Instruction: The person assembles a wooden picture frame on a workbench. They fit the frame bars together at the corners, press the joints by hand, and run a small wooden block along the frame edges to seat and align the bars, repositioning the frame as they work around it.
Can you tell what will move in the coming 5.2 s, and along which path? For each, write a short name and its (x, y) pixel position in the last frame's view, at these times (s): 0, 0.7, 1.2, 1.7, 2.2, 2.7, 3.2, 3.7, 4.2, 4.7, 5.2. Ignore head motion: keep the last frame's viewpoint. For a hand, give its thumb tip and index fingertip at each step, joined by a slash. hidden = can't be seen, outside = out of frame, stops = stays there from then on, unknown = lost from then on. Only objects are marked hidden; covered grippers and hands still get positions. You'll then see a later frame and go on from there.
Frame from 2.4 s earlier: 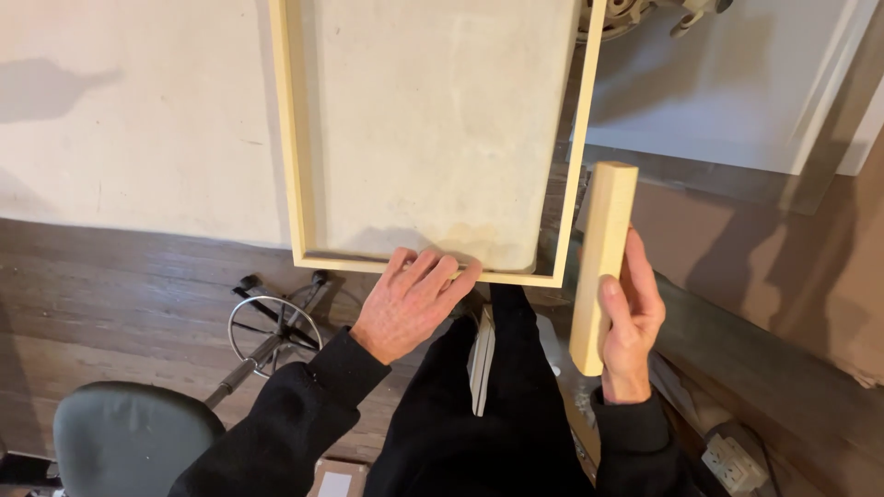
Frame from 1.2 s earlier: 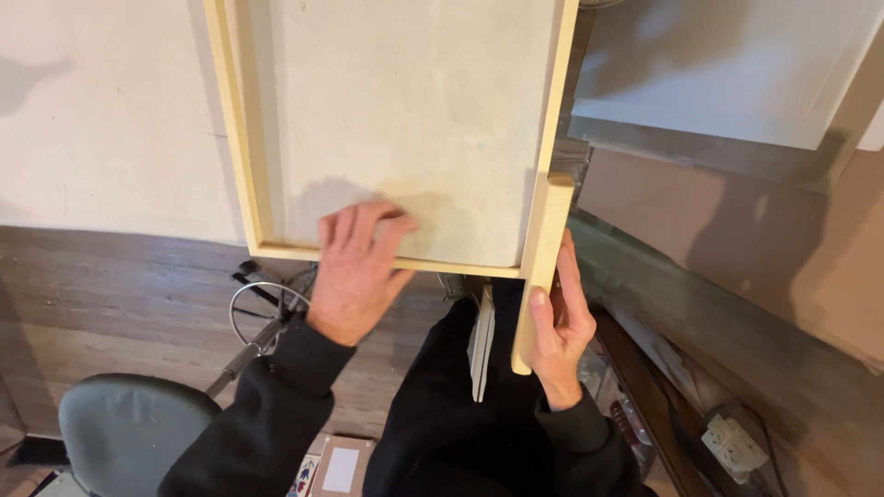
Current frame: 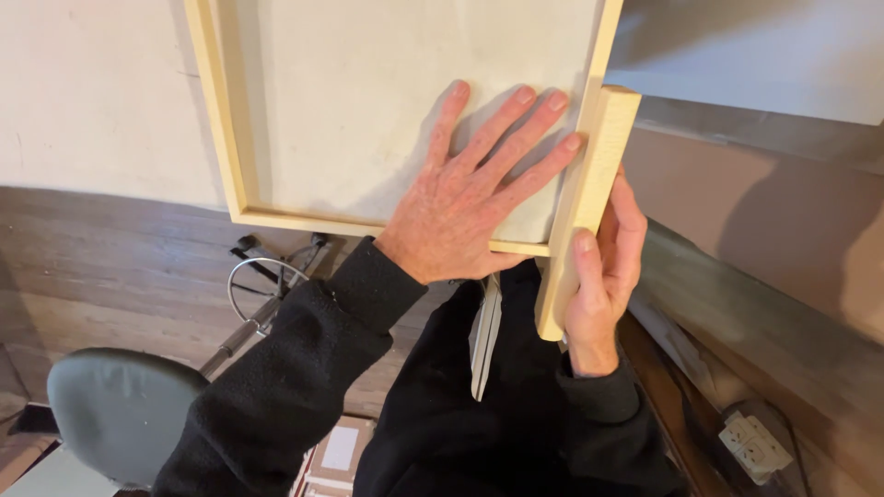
rectangular wooden picture frame: (403, 108) (396, 100) (406, 69) (427, 44) (446, 24) outside outside outside outside outside outside
small wooden block: (587, 211) (610, 105) (600, 135) (607, 165) (591, 244) (583, 291) (574, 276) (593, 249) (618, 203) (621, 180) (618, 156)
right hand: (581, 233)/(614, 179) (607, 115)/(652, 53) (597, 155)/(635, 86) (594, 206)/(631, 134) (574, 257)/(615, 194) (568, 284)/(595, 222) (564, 275)/(590, 216) (583, 241)/(612, 178) (600, 200)/(643, 118) (603, 178)/(645, 95) (604, 158)/(643, 78)

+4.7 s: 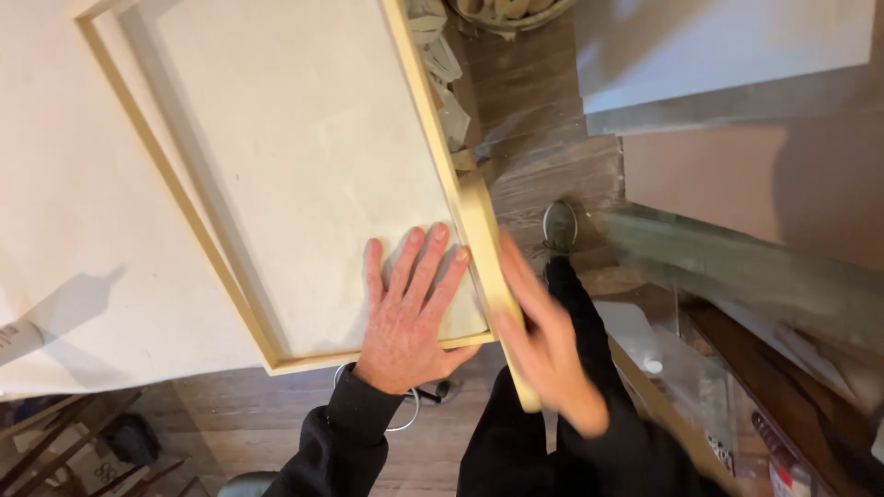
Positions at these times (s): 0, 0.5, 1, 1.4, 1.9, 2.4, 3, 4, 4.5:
rectangular wooden picture frame: (287, 159) (294, 157) (288, 144) (315, 148) (311, 141) (321, 175) (348, 185) (368, 192) (360, 186)
small wooden block: (496, 290) (493, 269) (477, 221) (505, 271) (489, 228) (469, 183) outside (445, 28) outside
left hand: (479, 341)/(459, 250) (480, 339)/(462, 247) (483, 340)/(465, 247) (489, 344)/(472, 247) (483, 348)/(471, 249) (488, 358)/(475, 261) (490, 366)/(483, 265) (491, 359)/(477, 269) (486, 376)/(481, 276)
right hand: (484, 291)/(491, 224) (485, 272)/(492, 208) (475, 229)/(480, 160) (499, 266)/(504, 200) (489, 232)/(492, 168) (464, 176)/(465, 96) outside (434, 16)/outside outside

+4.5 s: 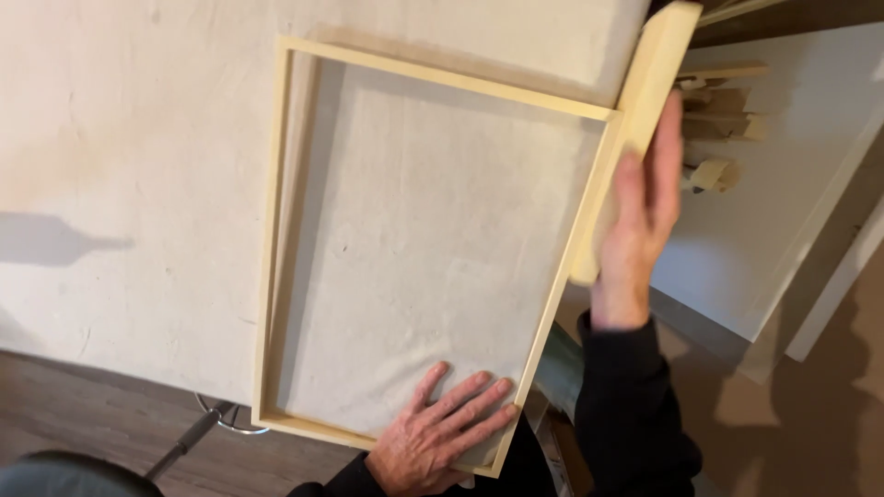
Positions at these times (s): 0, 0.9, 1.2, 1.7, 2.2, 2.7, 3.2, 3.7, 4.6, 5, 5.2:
rectangular wooden picture frame: (417, 260) (383, 253) (373, 257) (374, 263) (386, 242) (380, 241) (379, 241) (384, 246) (433, 258) (433, 252) (438, 247)
small wooden block: (631, 141) (603, 192) (617, 140) (612, 125) (627, 101) (623, 100) (627, 95) (637, 78) (628, 201) (602, 253) (640, 127)
left hand: (473, 488)/(511, 407) (468, 463)/(499, 409) (458, 441)/(491, 406) (469, 454)/(497, 405) (475, 460)/(501, 402) (474, 479)/(502, 402) (473, 475)/(496, 399) (470, 477)/(499, 398) (490, 466)/(532, 401) (489, 470)/(532, 391) (492, 469)/(533, 388)
right hand: (620, 169)/(664, 114) (599, 219)/(635, 165) (604, 175)/(641, 118) (603, 161)/(637, 104) (610, 139)/(644, 84) (597, 160)/(630, 105) (606, 139)/(639, 85) (611, 132)/(647, 72) (625, 208)/(664, 155) (614, 227)/(651, 177) (642, 154)/(679, 103)

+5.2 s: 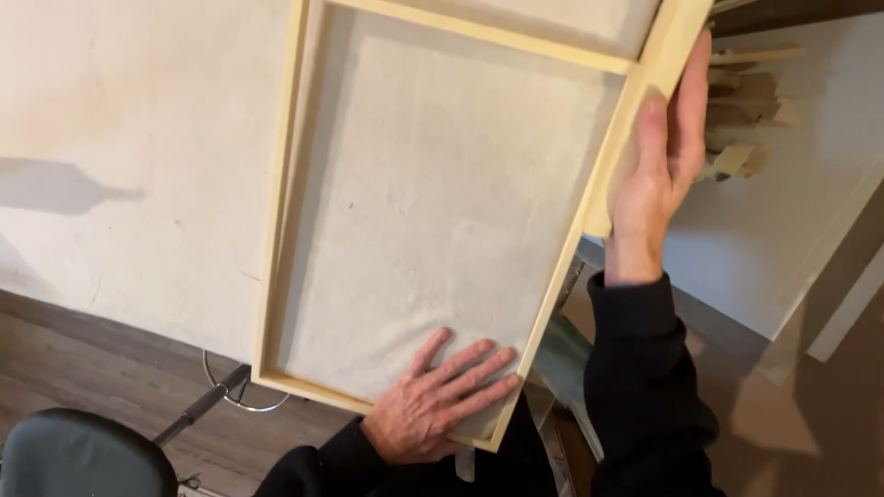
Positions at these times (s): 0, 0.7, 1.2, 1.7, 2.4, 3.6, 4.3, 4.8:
rectangular wooden picture frame: (428, 221) (412, 206) (430, 242) (422, 236) (418, 197) (399, 216) (442, 209) (435, 192)
small wooden block: (645, 97) (553, 323) (560, 301) (565, 247) (553, 336) (665, 227) (618, 199) (596, 201)
left hand: (470, 451)/(515, 370) (476, 435)/(521, 361) (493, 428)/(529, 359) (492, 425)/(521, 356) (485, 431)/(517, 358) (494, 397)/(507, 369) (495, 407)/(530, 343) (494, 415)/(523, 332)
right hand: (646, 125)/(689, 72) (550, 335)/(585, 288) (547, 333)/(582, 290) (548, 282)/(579, 239) (543, 349)/(564, 310) (674, 231)/(696, 195) (613, 203)/(657, 150) (577, 210)/(616, 160)

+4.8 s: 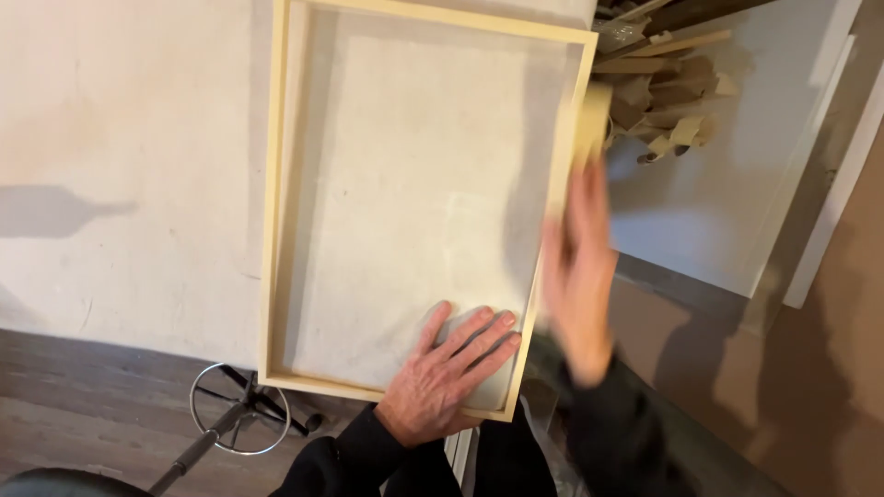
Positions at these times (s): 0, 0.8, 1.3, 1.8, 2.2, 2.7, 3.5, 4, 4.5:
rectangular wooden picture frame: (414, 207) (422, 217) (425, 209) (429, 205) (419, 205) (413, 241) (394, 297) (387, 296) (394, 293)
small wooden block: (576, 200) (584, 215) (563, 272) (573, 258) (544, 334) (539, 357) (551, 287) (542, 306) (551, 303)
right hand: (558, 211)/(591, 159) (587, 192)/(623, 139) (550, 258)/(578, 205) (569, 245)/(603, 193) (541, 318)/(576, 269) (524, 364)/(553, 322) (547, 304)/(578, 258) (530, 350)/(554, 321) (551, 311)/(585, 271)

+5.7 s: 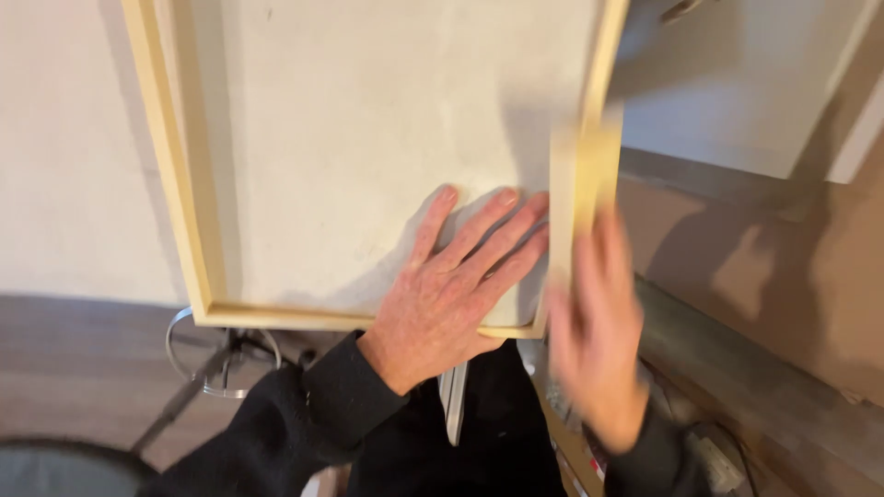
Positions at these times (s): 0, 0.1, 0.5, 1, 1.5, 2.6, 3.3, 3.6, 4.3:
rectangular wooden picture frame: (373, 145) (374, 149) (363, 167) (376, 86) (380, 56) (331, 80) (309, 102) (315, 111) (300, 144)
small wooden block: (580, 235) (559, 319) (719, 90) (612, 336) (626, 295) (653, 302) (627, 276) (611, 279) (575, 246)
left hand: (521, 338)/(551, 217) (532, 331)/(552, 215) (532, 360)/(553, 217) (516, 338)/(559, 231) (609, 173)/(541, 92) (342, 293)/(363, 264) (457, 313)/(496, 281) (462, 308)/(502, 279) (531, 312)/(562, 202)
right hand: (560, 272)/(591, 214) (536, 349)/(565, 306) (684, 117)/(728, 69) (610, 334)/(627, 301) (627, 303)/(641, 270) (650, 301)/(685, 258) (623, 303)/(662, 247) (607, 303)/(641, 243) (565, 280)/(605, 215)

